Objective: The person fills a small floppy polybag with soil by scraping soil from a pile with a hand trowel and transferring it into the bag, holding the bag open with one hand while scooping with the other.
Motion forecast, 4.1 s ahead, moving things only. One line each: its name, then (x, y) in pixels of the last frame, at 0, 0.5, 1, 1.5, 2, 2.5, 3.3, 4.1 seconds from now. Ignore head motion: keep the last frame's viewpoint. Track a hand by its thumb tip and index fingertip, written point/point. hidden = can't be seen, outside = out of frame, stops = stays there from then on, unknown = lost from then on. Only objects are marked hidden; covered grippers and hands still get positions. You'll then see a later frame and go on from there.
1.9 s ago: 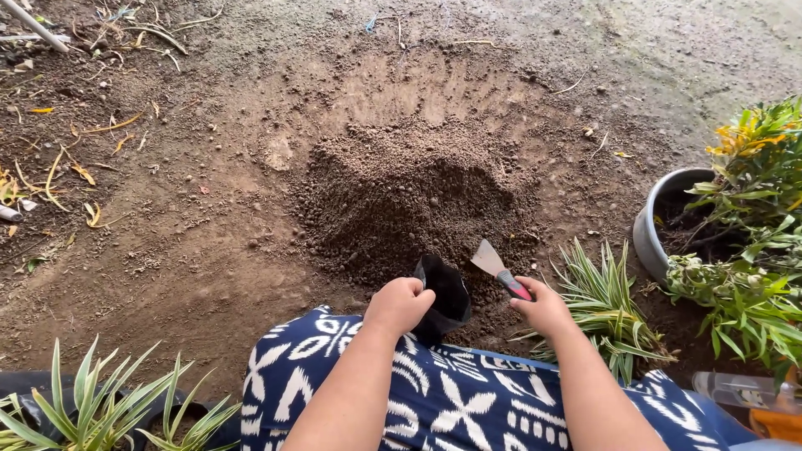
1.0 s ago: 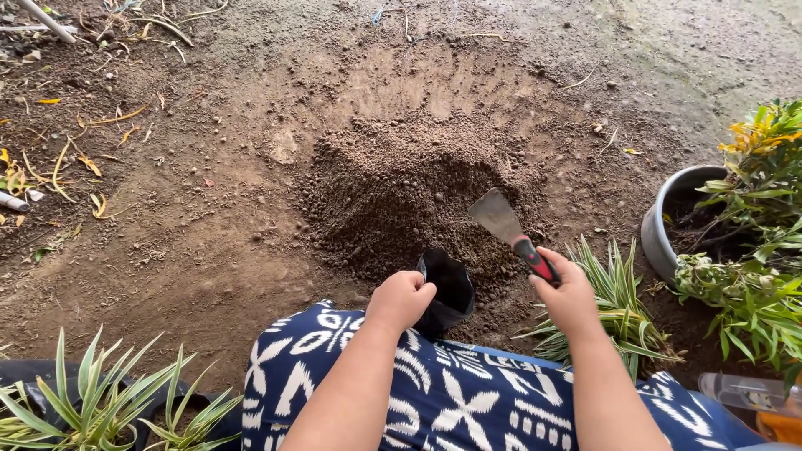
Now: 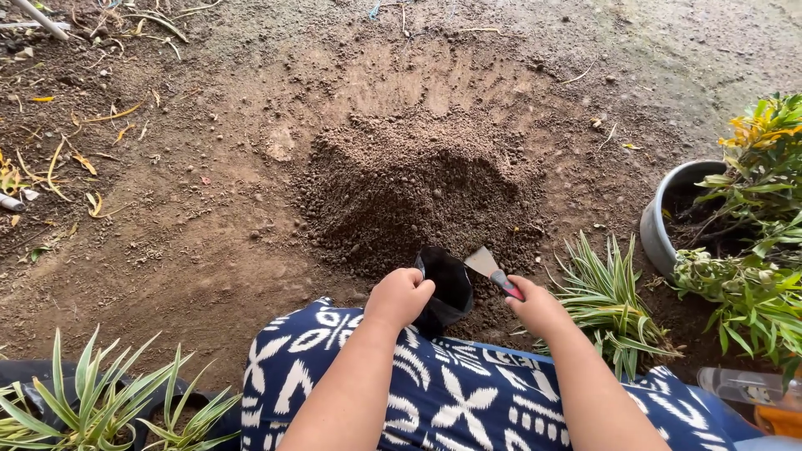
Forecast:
metal trowel with red and black handle: (495, 273) (512, 270) (508, 263) (502, 260) (511, 262) (505, 269) (489, 276) (507, 262)
right hand: (503, 304)/(502, 280) (534, 301)/(530, 274) (539, 301)/(535, 266) (511, 295)/(514, 270) (533, 293)/(529, 269) (542, 309)/(537, 272) (503, 303)/(502, 288) (530, 294)/(524, 268)

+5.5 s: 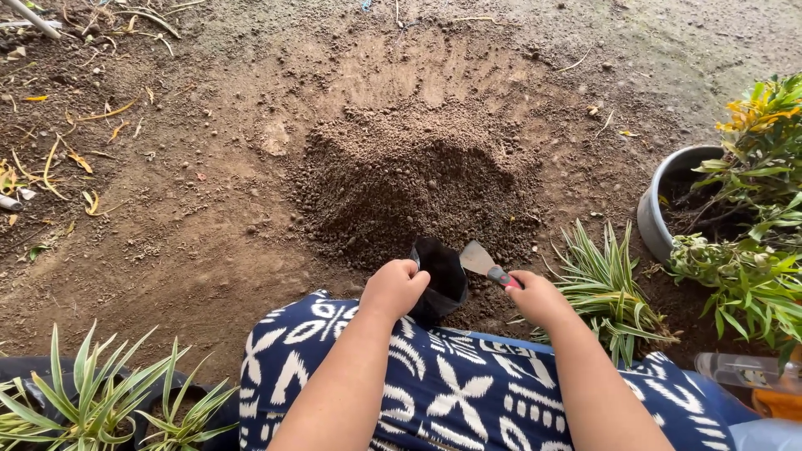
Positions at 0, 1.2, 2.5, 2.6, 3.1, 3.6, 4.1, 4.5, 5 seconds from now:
metal trowel with red and black handle: (491, 269) (513, 237) (506, 233) (500, 239) (492, 243) (490, 242) (503, 260) (487, 264) (498, 260)
right hand: (504, 294)/(505, 279) (534, 279)/(536, 245) (519, 266)/(522, 243) (513, 271)/(515, 248) (508, 275)/(507, 253) (507, 274)/(506, 250) (516, 278)/(518, 267) (496, 283)/(498, 273) (516, 277)/(515, 267)

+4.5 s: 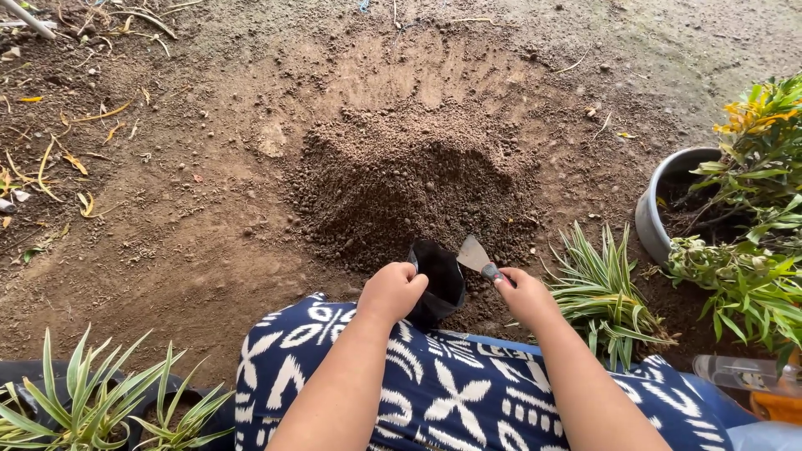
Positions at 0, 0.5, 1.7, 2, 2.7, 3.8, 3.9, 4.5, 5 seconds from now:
metal trowel with red and black handle: (485, 266) (496, 261) (497, 240) (486, 216) (515, 224) (490, 223) (478, 240) (491, 253) (507, 226)
right hand: (495, 285)/(496, 275) (514, 279)/(513, 268) (505, 273)/(509, 247) (498, 256)/(504, 229) (522, 256)/(527, 235) (504, 260)/(505, 233) (493, 274)/(489, 249) (515, 282)/(506, 259) (520, 260)/(521, 235)

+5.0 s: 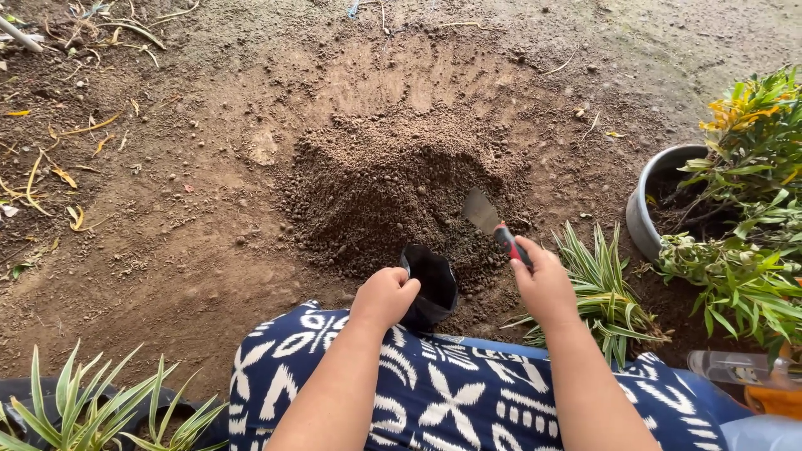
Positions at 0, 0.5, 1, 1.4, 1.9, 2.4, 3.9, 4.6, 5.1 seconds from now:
metal trowel with red and black handle: (497, 229) (511, 250) (486, 266) (492, 257) (473, 267) (471, 268) (499, 257) (489, 244) (475, 247)
right hand: (511, 263)/(512, 238) (527, 273)/(528, 256) (501, 288)/(502, 273) (505, 275)/(507, 262) (482, 294)/(486, 277) (475, 295)/(482, 279) (523, 287)/(520, 259) (499, 277)/(501, 253) (486, 283)/(487, 257)

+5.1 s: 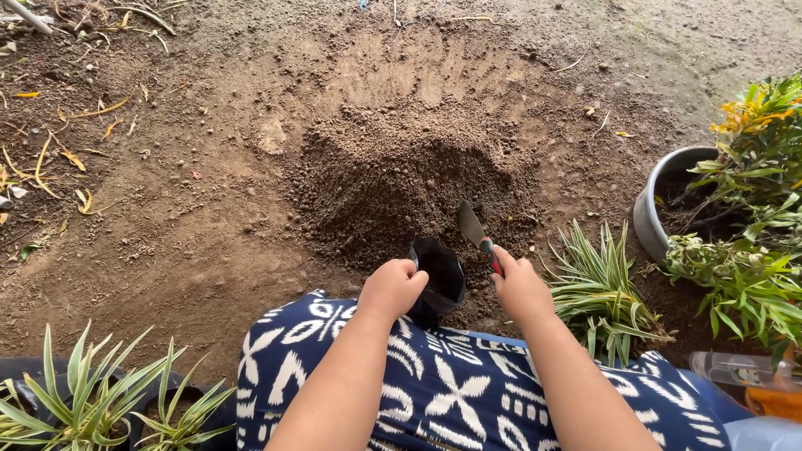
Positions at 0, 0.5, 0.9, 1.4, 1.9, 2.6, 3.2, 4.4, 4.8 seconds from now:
metal trowel with red and black handle: (482, 241) (494, 248) (488, 247) (500, 235) (502, 240) (483, 256) (486, 256) (481, 258) (478, 259)
right hand: (493, 276)/(494, 250) (500, 276)/(505, 257) (493, 276)/(500, 258) (510, 265)/(512, 242) (511, 267)/(513, 247) (490, 279)/(495, 266) (497, 277)/(500, 261) (490, 280)/(493, 265) (486, 283)/(488, 269)

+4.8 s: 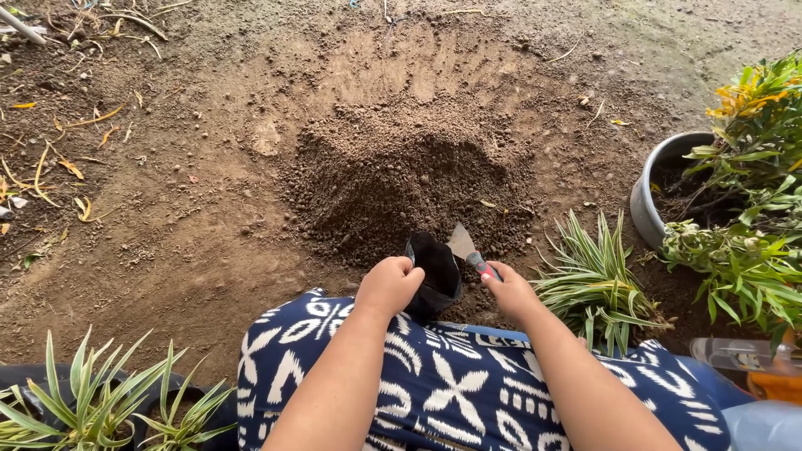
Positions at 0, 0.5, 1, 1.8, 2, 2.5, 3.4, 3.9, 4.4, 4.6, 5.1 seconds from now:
metal trowel with red and black handle: (472, 257) (490, 251) (493, 258) (492, 240) (520, 247) (495, 254) (482, 258) (490, 257) (501, 250) (503, 243) (515, 222)
right hand: (481, 280)/(483, 266) (516, 272)/(511, 256) (529, 289)/(521, 255) (508, 266)/(505, 245) (537, 269)/(535, 256) (512, 269)/(511, 263) (487, 279)/(491, 268) (514, 272)/(509, 262) (533, 277)/(524, 252) (538, 280)/(534, 249) (529, 253)/(530, 230)

